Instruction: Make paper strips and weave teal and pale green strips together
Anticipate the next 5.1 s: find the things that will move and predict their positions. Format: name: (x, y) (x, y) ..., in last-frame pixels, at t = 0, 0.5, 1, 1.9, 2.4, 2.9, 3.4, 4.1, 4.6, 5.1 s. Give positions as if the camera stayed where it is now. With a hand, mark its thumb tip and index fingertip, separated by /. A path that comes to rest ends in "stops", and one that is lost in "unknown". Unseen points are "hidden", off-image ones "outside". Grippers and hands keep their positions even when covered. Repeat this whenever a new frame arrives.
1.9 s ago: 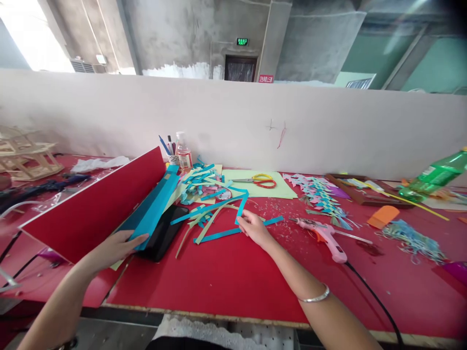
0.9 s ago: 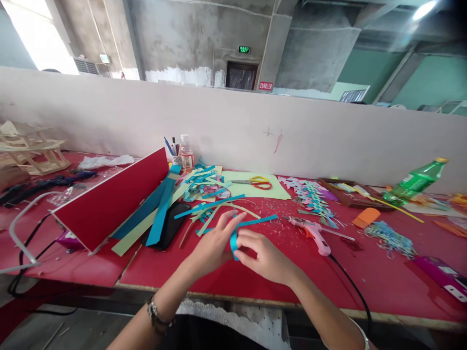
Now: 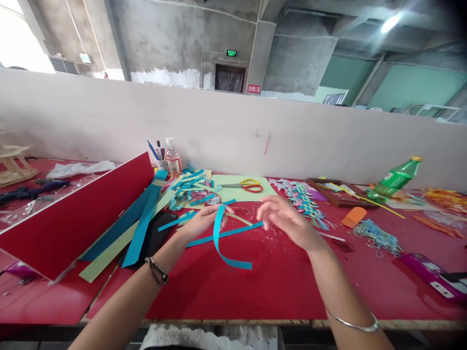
narrow teal paper strip: (217, 243) (232, 234) (256, 218) (235, 229) (239, 232) (237, 230) (232, 229) stops
left hand: (226, 210)/(234, 214) (244, 236)/(249, 241) (228, 237)/(236, 241) (227, 228)/(223, 235) (232, 228)/(234, 234) (237, 233)/(235, 242) (232, 232)/(230, 240) (229, 225)/(225, 228) (230, 228)/(227, 225) (229, 224)/(225, 229)
right hand: (274, 219)/(258, 210) (244, 216)/(233, 210) (252, 220)/(250, 223) (240, 230)/(236, 227) (242, 216)/(243, 224) (243, 216)/(243, 222) (238, 227)/(239, 235) (241, 225)/(244, 232) (232, 231)/(232, 238) (234, 229)/(239, 238)

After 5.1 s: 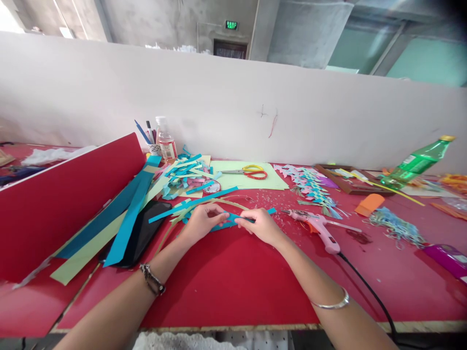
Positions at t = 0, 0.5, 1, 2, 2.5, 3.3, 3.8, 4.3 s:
narrow teal paper strip: (233, 218) (233, 215) (233, 212) (231, 199) (230, 199) (219, 252) (214, 236) (220, 227)
left hand: (230, 215)/(225, 220) (228, 213)/(227, 217) (225, 209)/(225, 213) (208, 195)/(207, 201) (207, 195)/(206, 201) (209, 196)/(212, 204) (219, 208)/(222, 214) (225, 223)/(228, 226)
right hand: (235, 220)/(241, 229) (238, 217)/(240, 224) (240, 216)/(241, 221) (254, 199)/(253, 207) (256, 197)/(264, 211) (238, 228)/(250, 238) (235, 228)/(227, 217) (236, 226)/(230, 218)

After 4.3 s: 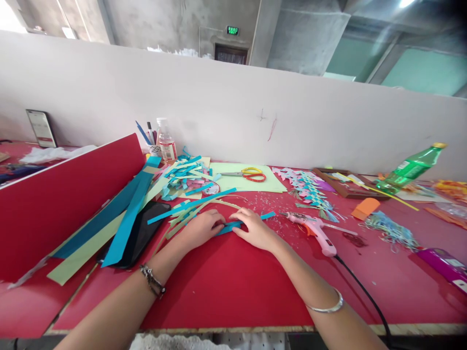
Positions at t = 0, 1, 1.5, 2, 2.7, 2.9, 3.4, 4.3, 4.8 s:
narrow teal paper strip: (231, 225) (231, 215) (231, 212) (232, 215) (230, 216) (230, 215) (234, 221) (233, 215) (233, 210)
left hand: (224, 225)/(227, 228) (229, 218)/(231, 218) (227, 216)/(226, 222) (227, 216)/(228, 218) (227, 216)/(224, 212) (227, 214)/(225, 216) (230, 218)/(225, 220) (222, 207)/(222, 212) (218, 203)/(219, 205)
right hand: (234, 227)/(229, 220) (233, 218)/(228, 211) (248, 205)/(243, 205) (238, 214)/(242, 224) (236, 215)/(242, 226) (235, 217)/(242, 226) (232, 225)/(234, 221) (234, 221)/(237, 229) (237, 220)/(237, 223)

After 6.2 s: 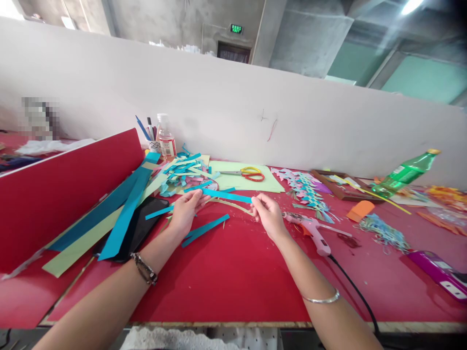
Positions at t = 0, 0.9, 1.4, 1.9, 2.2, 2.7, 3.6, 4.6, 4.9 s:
narrow teal paper strip: (228, 196) (242, 196) (213, 212) (218, 233) stops
narrow teal paper strip: (169, 209) (169, 209) (169, 209) (196, 196) (232, 196) (231, 212) (227, 222) (231, 211) (227, 208)
left hand: (203, 191)/(203, 193) (199, 188)/(203, 183) (194, 200)/(194, 200) (197, 193)/(197, 194) (218, 204)/(217, 209) (226, 222)/(224, 227) (226, 225)/(228, 226) (217, 201)/(217, 210) (215, 195)/(217, 209)
right hand: (254, 198)/(255, 209) (262, 195)/(265, 206) (243, 206)/(240, 209) (239, 209)/(235, 211) (237, 212)/(232, 203) (242, 212)/(243, 221) (228, 224)/(225, 221) (237, 213)/(239, 214) (239, 211)/(240, 210)

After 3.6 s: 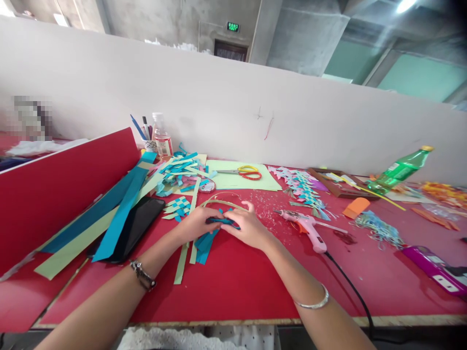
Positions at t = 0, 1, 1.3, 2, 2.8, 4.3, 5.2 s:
narrow teal paper strip: (223, 221) (227, 210) (222, 207) (223, 215) (220, 206) (221, 201) (221, 193)
left hand: (222, 224)/(224, 225) (213, 200)/(213, 210) (210, 195)/(213, 208) (221, 213)/(216, 222) (215, 201)/(211, 209) (202, 191)/(203, 199) (196, 188)/(198, 192)
right hand: (224, 223)/(221, 220) (233, 212)/(235, 213) (235, 210)/(236, 209) (227, 217)/(226, 221) (229, 213)/(223, 221) (235, 208)/(231, 215) (248, 196)/(245, 208)

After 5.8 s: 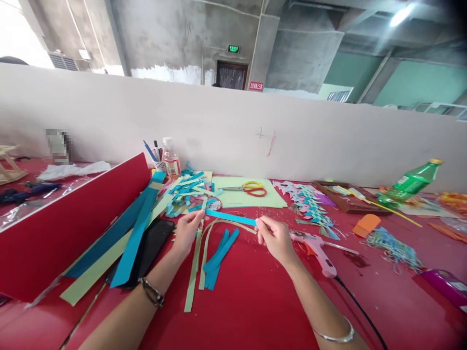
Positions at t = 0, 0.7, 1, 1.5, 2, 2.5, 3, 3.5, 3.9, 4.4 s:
narrow teal paper strip: (231, 218) (246, 282) (241, 288) stops
pale green paper strip: (208, 231) (208, 231) (202, 231) (217, 253) (217, 278) (230, 269) (222, 261) (214, 272) (208, 274) (209, 274)
left hand: (205, 212)/(207, 220) (206, 225)/(203, 227) (201, 212)/(199, 217) (213, 243)/(218, 248) (221, 239)/(233, 259) (226, 268)/(219, 286) (211, 266)/(204, 279) (215, 274)/(208, 286) (208, 273)/(204, 278) (205, 270)/(201, 272)
right hand: (257, 221)/(259, 235) (264, 258)/(266, 273) (267, 255)/(265, 253) (236, 246)/(224, 230) (231, 240)/(216, 230) (234, 275)/(229, 267) (239, 254)/(236, 251) (212, 280)/(216, 278) (216, 270)/(219, 283) (215, 268)/(216, 284)

